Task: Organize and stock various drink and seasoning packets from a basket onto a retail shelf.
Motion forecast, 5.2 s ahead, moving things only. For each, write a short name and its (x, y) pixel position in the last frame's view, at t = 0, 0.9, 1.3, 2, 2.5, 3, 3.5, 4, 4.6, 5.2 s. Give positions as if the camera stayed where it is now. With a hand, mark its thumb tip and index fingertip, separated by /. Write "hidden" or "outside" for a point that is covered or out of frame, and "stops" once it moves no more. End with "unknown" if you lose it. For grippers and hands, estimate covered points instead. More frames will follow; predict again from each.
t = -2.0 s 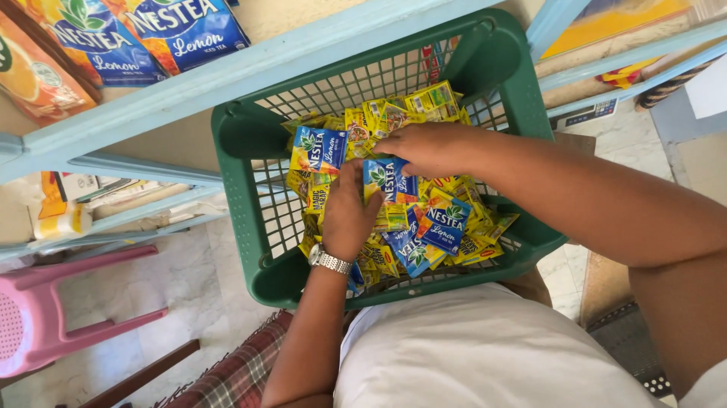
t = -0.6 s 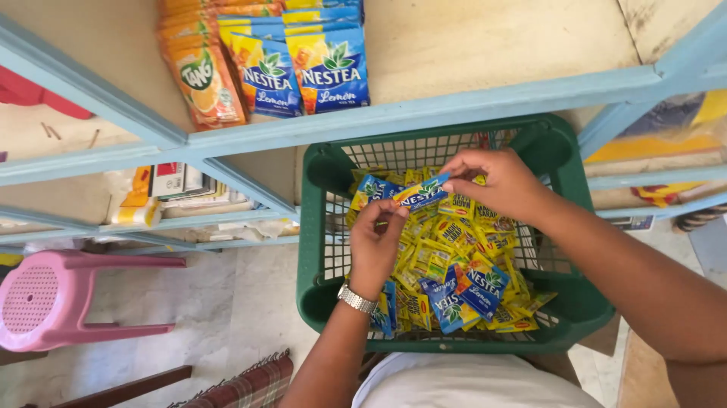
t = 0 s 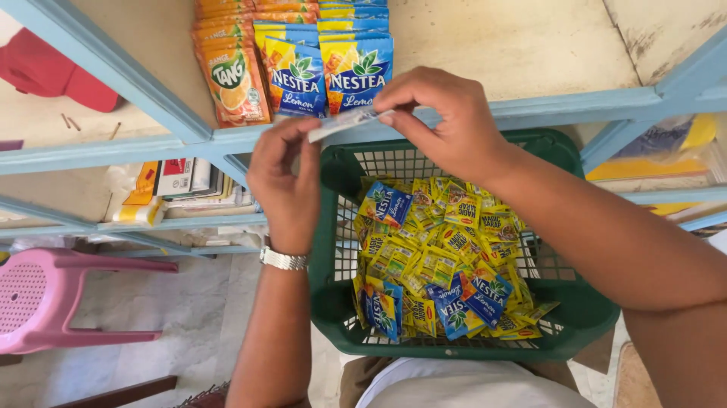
blue Nestea lemon packet: (348, 122) (299, 92) stops
blue Nestea lemon packet: (487, 295) (487, 295) (487, 295) (487, 295) (487, 295) (482, 294) (448, 230) (432, 199) (365, 88) (362, 77)
left hand: (313, 135)/(310, 124) (277, 113)/(259, 97) (279, 120)/(279, 109) (324, 173)/(317, 145) (486, 293)/(473, 285) (472, 301)/(468, 278) (450, 246)/(443, 225) (419, 211)/(417, 205) (344, 96)/(340, 83) (342, 97)/(344, 77)
right hand: (387, 114)/(382, 104) (335, 127)/(317, 97) (331, 137)/(317, 106) (408, 187)/(389, 176) (497, 287)/(482, 274) (488, 282)/(480, 274) (469, 228)/(461, 209) (462, 206)/(464, 201) (401, 98)/(404, 84) (396, 94)/(408, 77)

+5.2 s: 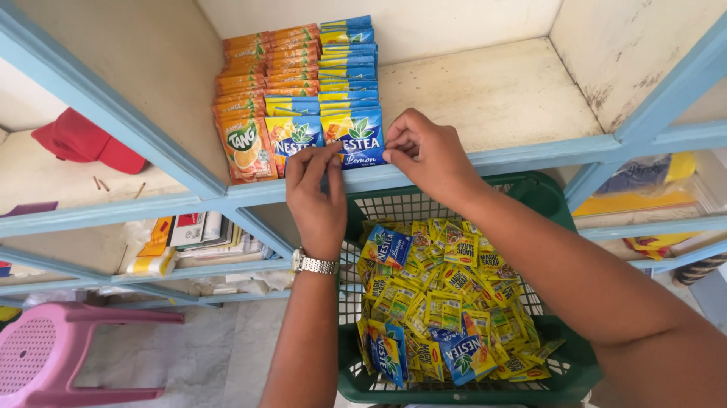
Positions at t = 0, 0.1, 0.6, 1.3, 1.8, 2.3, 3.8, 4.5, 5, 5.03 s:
blue Nestea lemon packet: (466, 354) (466, 354) (466, 354) (470, 349) (446, 291) (462, 308) (401, 223) (301, 160) (299, 146) (299, 146)
left hand: (336, 160)/(337, 144) (340, 161)/(338, 144) (351, 173)/(342, 153) (439, 346)/(455, 335) (458, 304)/(441, 276) (461, 319)/(462, 276) (383, 237)/(379, 227) (276, 168)/(270, 159) (282, 169)/(280, 155) (284, 170)/(281, 155)
right hand: (384, 154)/(393, 140) (383, 155)/(392, 139) (390, 169)/(403, 162) (473, 300)/(463, 298) (461, 304)/(460, 292) (482, 306)/(474, 303) (426, 228)/(428, 221) (327, 164)/(334, 155) (328, 181)/(318, 163) (326, 182)/(318, 164)

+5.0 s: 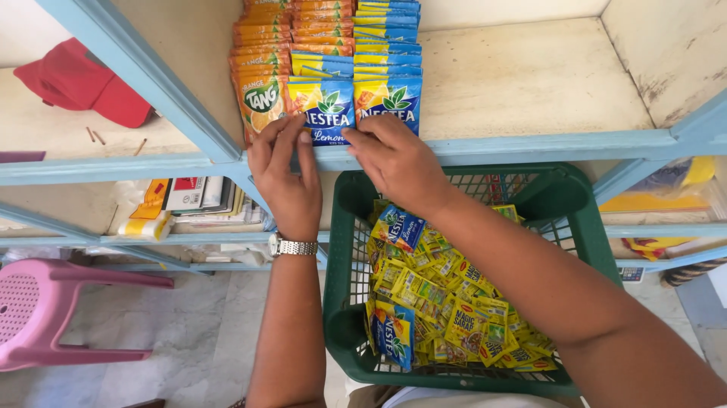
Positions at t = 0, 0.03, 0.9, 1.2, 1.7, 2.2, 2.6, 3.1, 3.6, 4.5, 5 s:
blue Nestea lemon packet: (393, 334) (393, 334) (393, 334) (418, 330) (455, 268) (449, 254) (416, 231) (429, 232) (364, 181) (273, 116) (273, 116)
left hand: (303, 135)/(302, 119) (305, 136)/(303, 119) (407, 294)/(420, 265) (414, 320)/(422, 311) (452, 283)/(444, 261) (431, 253)/(420, 237) (432, 247)/(429, 236) (449, 254)/(439, 234) (366, 194)/(337, 187) (341, 176)/(278, 141) (362, 162)/(301, 131)
right hand: (352, 153)/(345, 132) (351, 154)/(345, 133) (463, 291)/(451, 285) (455, 310)/(442, 298) (463, 263)/(454, 246) (462, 246)/(459, 235) (466, 232)/(459, 209) (457, 233)/(452, 237) (397, 189)/(412, 161) (417, 122)/(432, 90) (403, 130)/(424, 127)

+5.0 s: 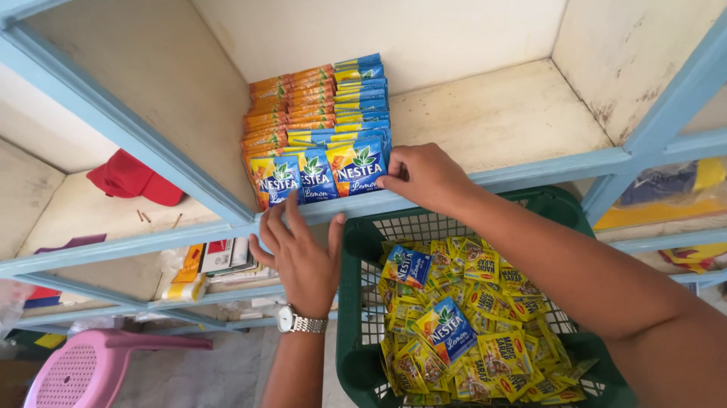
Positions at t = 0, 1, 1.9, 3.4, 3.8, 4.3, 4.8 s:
blue Nestea lemon packet: (446, 330) (446, 330) (439, 276) (348, 176) (344, 176) (345, 182) (345, 182)
left hand: (343, 217)/(288, 197) (443, 320)/(436, 293) (426, 284)/(424, 273) (340, 203)/(329, 188) (372, 219)/(339, 189) (387, 229)/(347, 196) (435, 312)/(420, 284)
right hand: (378, 184)/(397, 180) (479, 297)/(468, 285) (457, 278)/(454, 270) (372, 187)/(384, 184) (369, 185)/(382, 184) (409, 212)/(411, 197) (466, 314)/(447, 296)

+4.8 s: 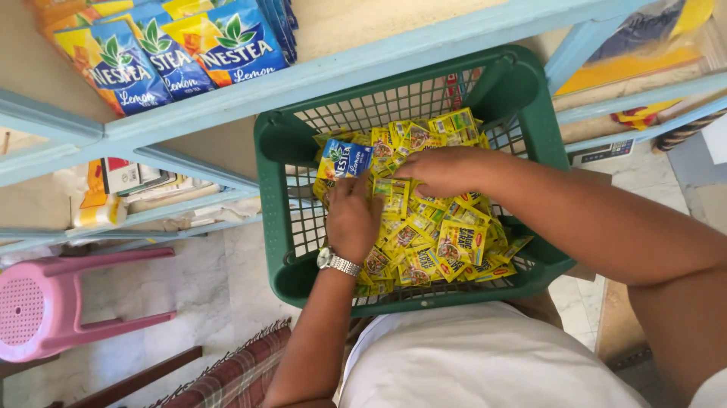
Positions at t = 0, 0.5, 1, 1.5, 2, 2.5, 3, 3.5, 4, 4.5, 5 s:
blue Nestea lemon packet: (344, 161) (374, 171) (386, 163) (379, 153) (329, 136) (188, 113) (104, 89) (86, 99) (94, 94) (125, 101) (125, 101)
left hand: (384, 201)/(366, 173) (382, 193)/(374, 175) (394, 172)/(379, 143) (372, 171)/(371, 161) (310, 169)/(300, 144) (165, 141)/(130, 127) (104, 124)/(67, 127) (159, 140)/(113, 115) (197, 138)/(131, 117) (407, 152)/(397, 130) (467, 203)/(430, 156)
right hand: (419, 198)/(398, 180) (421, 186)/(401, 169) (402, 158)/(408, 152) (410, 126)/(416, 136) (369, 156)/(369, 125) (174, 113)/(142, 90) (62, 88)/(34, 76) (32, 87)/(29, 69) (199, 144)/(176, 124) (456, 162)/(442, 147) (479, 198)/(466, 176)

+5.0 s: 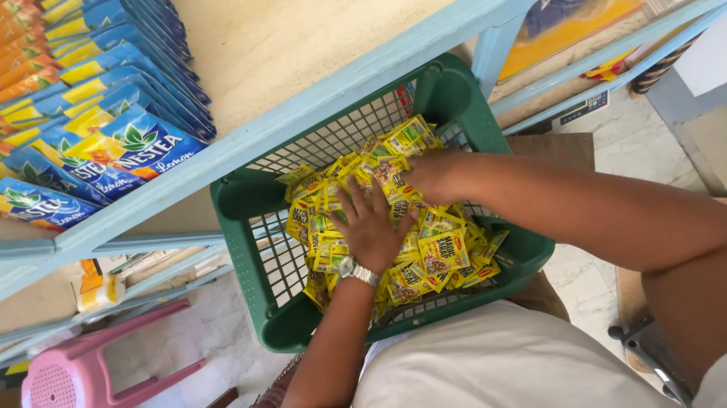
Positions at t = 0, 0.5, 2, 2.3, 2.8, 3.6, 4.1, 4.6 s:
yellow Magic Sarap sachet: hidden hidden (344, 203) (360, 211) (349, 197) (330, 181) (325, 201) hidden
yellow Magic Sarap sachet: hidden hidden (377, 147) (371, 145) (364, 155) (378, 160) (365, 164) (377, 180)
left hand: (416, 214)/(369, 176) (395, 266)/(358, 201) (353, 214)/(339, 191) (354, 220)/(350, 194) (337, 201)/(337, 178) (337, 202)/(337, 190) (345, 207)/(336, 193) (356, 205)/(355, 188)
right hand: (429, 204)/(414, 185) (448, 227)/(383, 179) (375, 157)/(365, 134) (378, 154)/(366, 126) (379, 152)/(365, 136) (376, 162)/(372, 140) (376, 162)/(361, 144) (382, 174)/(377, 161)

